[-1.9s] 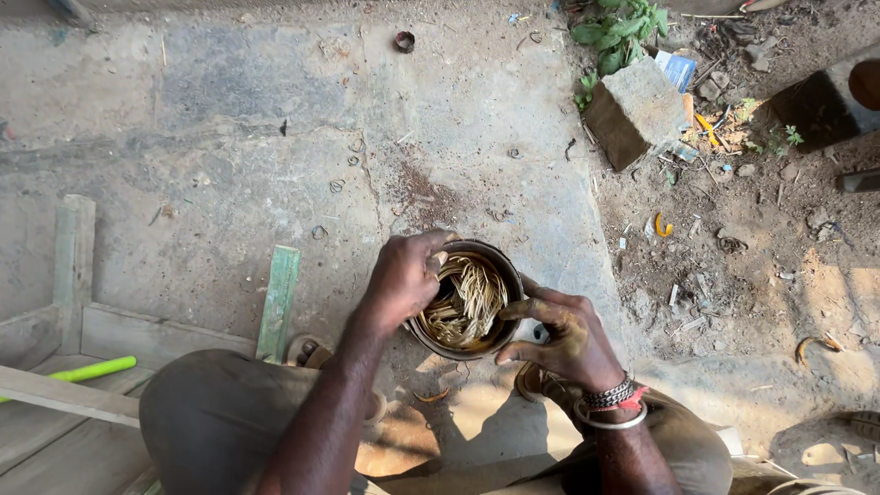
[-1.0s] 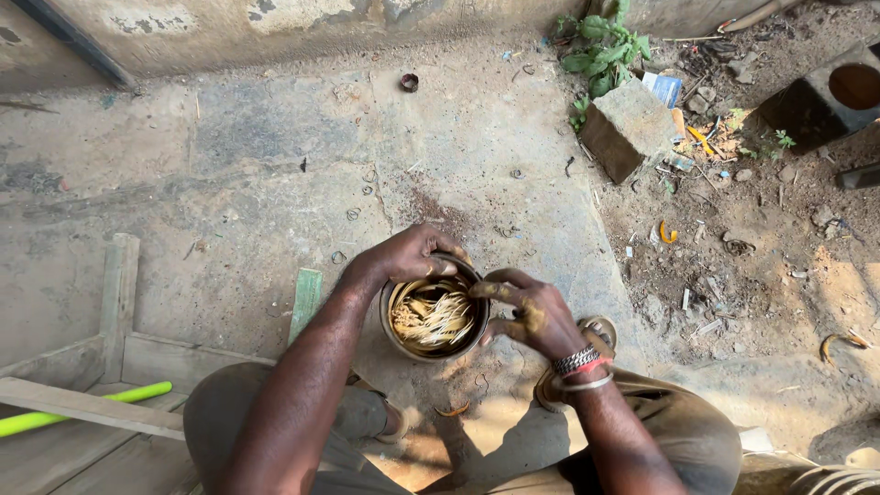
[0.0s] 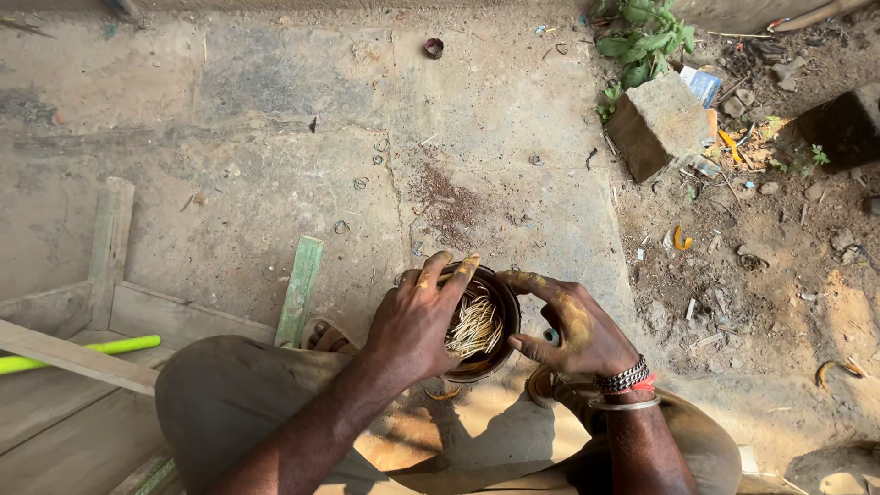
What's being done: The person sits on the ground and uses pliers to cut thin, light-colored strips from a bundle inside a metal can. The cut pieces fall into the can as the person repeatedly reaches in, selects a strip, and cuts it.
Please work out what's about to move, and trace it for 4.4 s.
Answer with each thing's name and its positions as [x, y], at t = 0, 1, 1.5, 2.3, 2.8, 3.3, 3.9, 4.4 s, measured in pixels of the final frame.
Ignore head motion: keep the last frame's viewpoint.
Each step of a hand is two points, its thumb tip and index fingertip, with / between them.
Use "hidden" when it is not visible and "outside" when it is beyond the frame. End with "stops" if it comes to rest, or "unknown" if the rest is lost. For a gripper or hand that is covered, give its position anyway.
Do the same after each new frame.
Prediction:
metal can with bundle of light strips: [467, 325] [474, 329] [470, 330] [412, 299] [420, 294] [431, 289] [470, 331] [479, 327]
blue-handled cutting pliers: [550, 336] [588, 288] [607, 264] outside outside outside hidden hidden
long green-handled screwdriver: hidden hidden hidden outside outside outside outside [447, 459]
left hand: [445, 361]/[466, 261] [449, 366]/[442, 262] [437, 329]/[435, 262] [391, 325]/[374, 255] unknown
right hand: [508, 340]/[501, 274] [490, 366]/[477, 262] [492, 341]/[474, 263] outside outside outside outside/[740, 411] outside/[726, 472]

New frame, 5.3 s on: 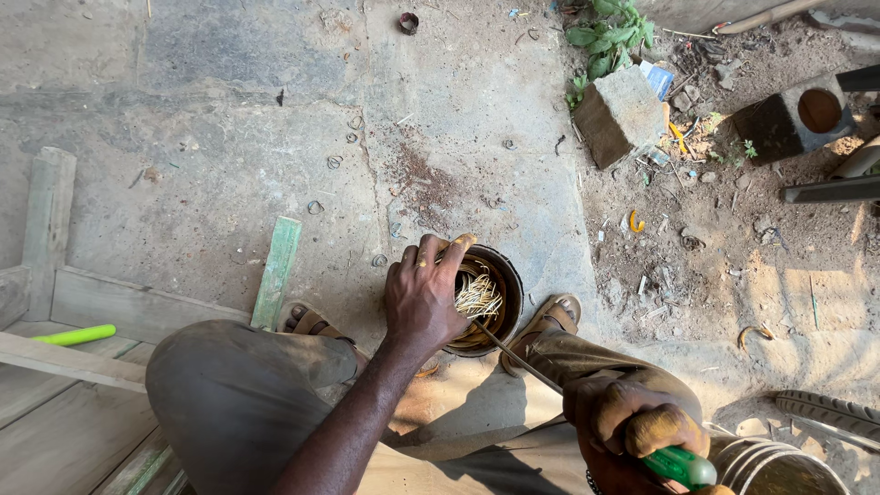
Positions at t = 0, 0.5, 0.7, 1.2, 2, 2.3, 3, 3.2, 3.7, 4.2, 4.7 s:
metal can with bundle of light strips: [472, 301] [471, 308] [462, 306] [457, 317] [468, 302] [473, 304] [474, 307] [473, 305] [470, 305] [475, 298] [473, 310]
long green-handled screwdriver: [598, 415] [510, 331] [520, 348] [551, 401] outside [618, 418] [647, 445] [631, 455] [561, 421] hidden hidden
left hand: [454, 312]/[461, 239] [464, 335]/[461, 241] [457, 243]/[457, 263] [452, 240]/[455, 271] [460, 251]/[447, 243] [466, 249]/[449, 244] [466, 248]/[445, 243] [467, 247]/[445, 242] [459, 248]/[448, 252] [405, 230]/[441, 243] [427, 237]/[441, 244]
right hand: [704, 470]/[637, 437] [539, 300]/[527, 299] [516, 270]/[509, 266] [480, 232]/[467, 231] [816, 439]/[740, 463] [771, 393]/[702, 422] [764, 422]/[697, 444] [746, 414]/[678, 450] [664, 410]/[614, 422] [415, 304]/[424, 323] [404, 214]/[417, 248]

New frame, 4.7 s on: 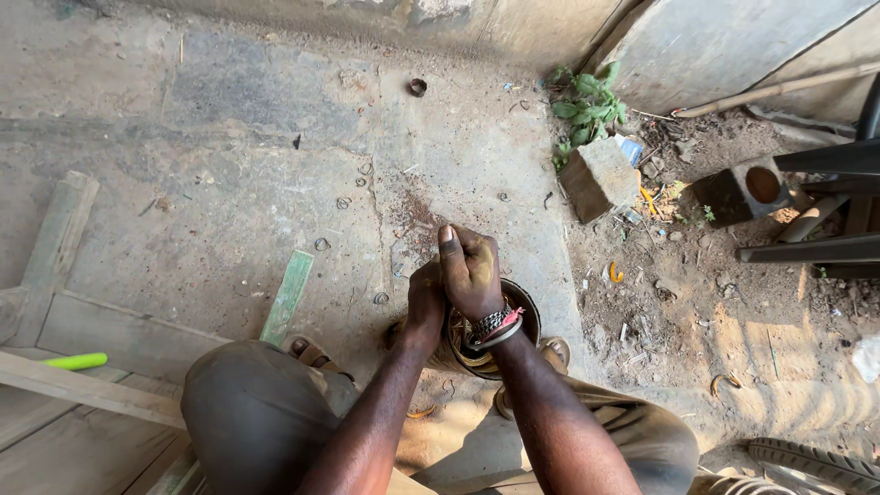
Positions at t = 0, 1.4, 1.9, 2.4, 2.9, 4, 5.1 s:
long green-handled screwdriver: hidden hidden [510, 393] hidden hidden [522, 317] [590, 412]
left hand: [444, 264]/[456, 270] [478, 244]/[493, 288] [470, 253]/[495, 281] [476, 261]/[482, 277] [458, 248]/[478, 268] [505, 269]/[513, 297] [502, 265]/[507, 290]
right hand: [446, 230]/[452, 262] [505, 225]/[502, 260] [550, 375]/[537, 399] [473, 212]/[468, 252] [514, 251]/[512, 285] [563, 249]/[547, 279] [717, 442]/[664, 448]

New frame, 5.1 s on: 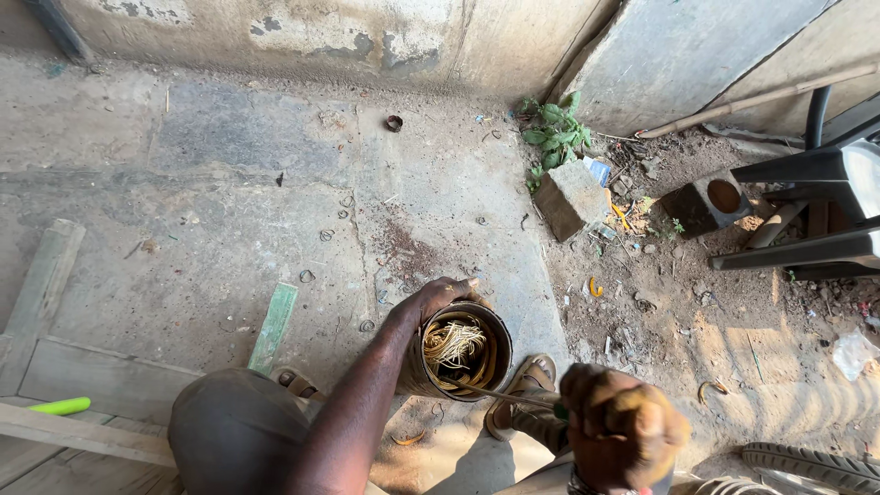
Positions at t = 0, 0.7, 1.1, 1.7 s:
right hand: [657, 420]/[616, 435] [453, 244]/[451, 279] [466, 288]/[464, 318] [664, 425]/[608, 438]

